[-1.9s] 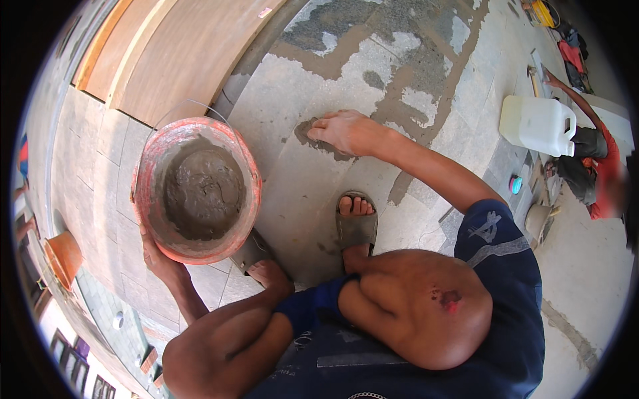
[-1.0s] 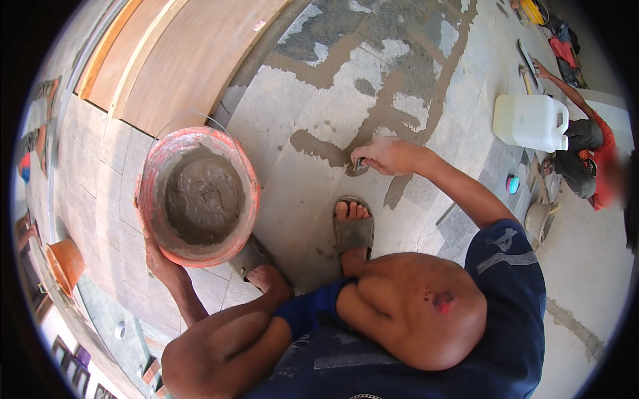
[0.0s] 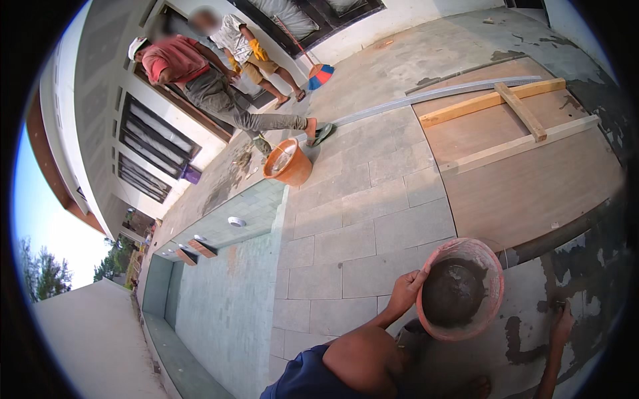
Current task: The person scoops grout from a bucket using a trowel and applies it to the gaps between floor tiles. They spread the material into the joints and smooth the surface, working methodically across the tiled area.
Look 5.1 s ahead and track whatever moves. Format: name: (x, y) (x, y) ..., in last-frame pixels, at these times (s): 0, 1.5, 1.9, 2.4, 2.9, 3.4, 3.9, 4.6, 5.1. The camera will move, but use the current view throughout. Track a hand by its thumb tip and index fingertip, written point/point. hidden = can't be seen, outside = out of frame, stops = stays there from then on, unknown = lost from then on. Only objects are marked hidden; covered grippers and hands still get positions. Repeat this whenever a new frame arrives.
small grout-covered brush: (559, 306) (548, 309) (529, 308) (527, 305) (541, 309) (511, 315) (516, 313) (521, 309) (521, 310)
left hand: (427, 268)/(425, 287) (413, 264)/(419, 273) (414, 264)/(421, 275) (411, 265)/(417, 274) (413, 265)/(419, 275) (415, 263)/(421, 271) (413, 265)/(421, 272) stops
right hand: (562, 310)/(566, 301) (549, 317)/(551, 308) (530, 309)/(531, 306) (528, 320)/(529, 307) (542, 317)/(544, 308) (512, 319)/(513, 312) (517, 331)/(515, 319) (522, 312)/(524, 306) (524, 312)/(525, 307)

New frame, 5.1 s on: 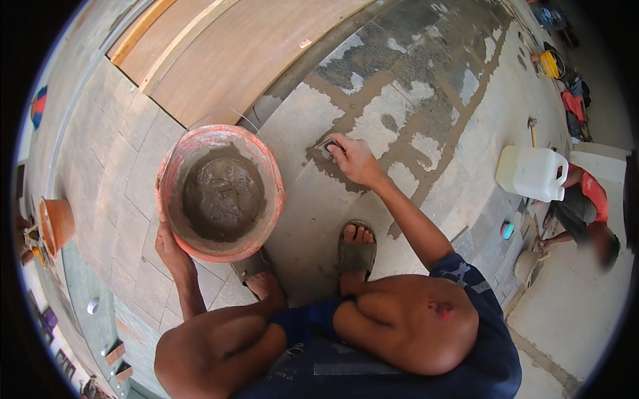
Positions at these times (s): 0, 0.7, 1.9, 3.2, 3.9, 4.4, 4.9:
orange bucket of grout: (221, 194) (223, 193) (224, 178) (239, 154) (242, 157) (252, 156) (247, 159)
small grout-covered brush: (327, 148) (335, 120) (430, 229) (416, 284) (399, 271) (389, 239) (410, 241)
left hand: (160, 215)/(176, 209) (162, 215)/(176, 205) (160, 170)/(169, 163) (201, 98)/(198, 118) (193, 112)/(204, 107) (207, 112)/(212, 104) (196, 122)/(205, 115)
right hand: (332, 147)/(330, 141) (339, 120)/(337, 112) (440, 238)/(437, 229) (428, 295)/(422, 289) (402, 280)/(402, 271) (373, 254)/(382, 242) (404, 250)/(409, 243)

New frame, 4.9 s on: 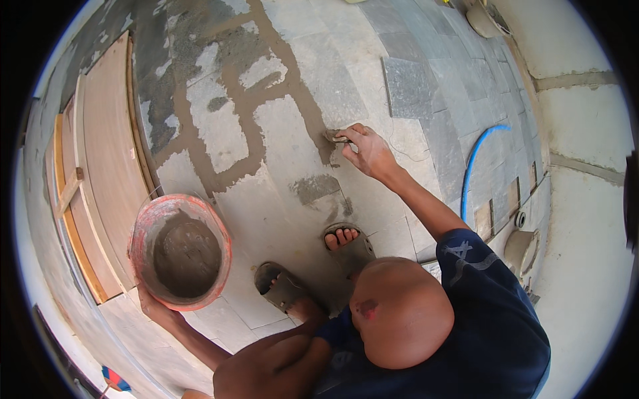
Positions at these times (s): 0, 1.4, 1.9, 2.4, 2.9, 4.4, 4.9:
orange bucket of grout: (181, 253) (185, 260) (188, 261) (186, 260) (189, 261) (202, 248) (204, 246)
small grout-covered brush: (339, 138) (334, 144) (345, 175) (335, 178) (329, 159) (210, 242) (216, 248)
left hand: (134, 280)/(140, 268) (149, 296)/(154, 284) (155, 302)/(158, 289) (154, 302)/(157, 290) (161, 299)/(161, 286) (173, 266)/(190, 291) (174, 267)/(191, 288)
right hand: (345, 149)/(341, 139) (342, 159)/(337, 147) (351, 184)/(345, 174) (335, 185)/(334, 176) (338, 172)/(333, 159) (222, 247)/(210, 236) (223, 248)/(219, 239)

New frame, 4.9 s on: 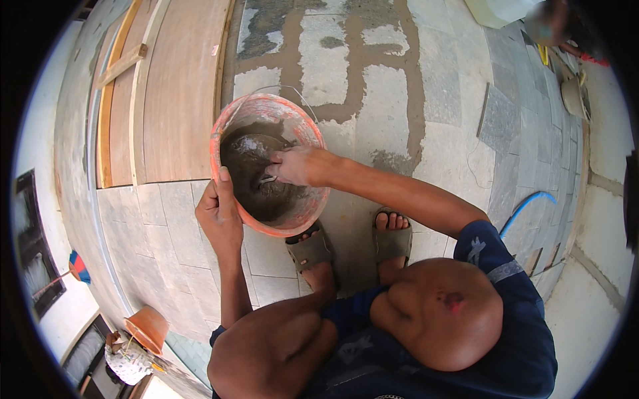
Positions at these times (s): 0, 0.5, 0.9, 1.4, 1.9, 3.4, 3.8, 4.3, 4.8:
small grout-covered brush: (266, 178) (278, 183) (281, 185) (278, 175) (348, 151) (415, 167) (414, 183) (413, 141) (417, 178)
left hand: (222, 172)/(228, 205) (222, 173)/(229, 207) (218, 176)/(226, 209) (220, 175)/(227, 209) (212, 181)/(222, 211) (201, 184)/(220, 201) stops
right hand: (274, 180)/(272, 170) (283, 190)/(285, 178) (293, 187)/(286, 176) (297, 177)/(289, 165) (362, 151)/(358, 155) (425, 180)/(419, 168) (425, 190)/(421, 178) (425, 148)/(419, 138) (428, 187)/(422, 178)

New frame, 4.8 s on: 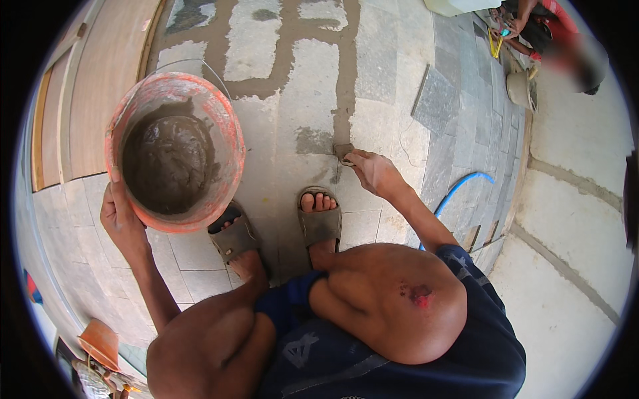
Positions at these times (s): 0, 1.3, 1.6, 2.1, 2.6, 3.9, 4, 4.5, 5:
small grout-covered brush: (345, 157) (343, 152) (336, 166) (350, 154) (327, 158) (340, 154) (334, 157) (313, 153) (339, 157)
right hand: (357, 166)/(351, 157) (351, 167)/(346, 151) (344, 185)/(339, 170) (354, 158)/(357, 156) (325, 159)/(328, 159) (340, 158)/(342, 155) (332, 159)/(334, 155) (318, 167)/(317, 150) (341, 166)/(342, 155)

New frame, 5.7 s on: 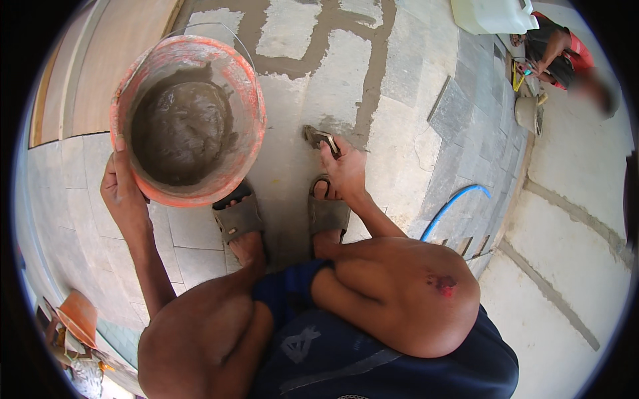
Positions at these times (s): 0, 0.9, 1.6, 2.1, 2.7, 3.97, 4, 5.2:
orange bucket of grout: (188, 122) (188, 121) (189, 120) (190, 120) (188, 120) (210, 108) (208, 109) (200, 112)
small grout-covered brush: (323, 140) (331, 142) (307, 146) (338, 143) (306, 134) (341, 76) (337, 77) (307, 110)
left hand: (118, 141)/(139, 160) (119, 142)/(141, 163) (121, 141)/(142, 161) (120, 141)/(141, 161) (120, 142)/(143, 162) (151, 108)/(156, 153) (149, 110)/(154, 154) (135, 121)/(143, 163)
right hand: (322, 147)/(324, 144) (329, 144)/(334, 138) (310, 163)/(308, 145) (334, 148)/(338, 138) (307, 137)/(307, 137) (350, 81)/(344, 80) (344, 84)/(339, 81) (319, 113)/(309, 105)

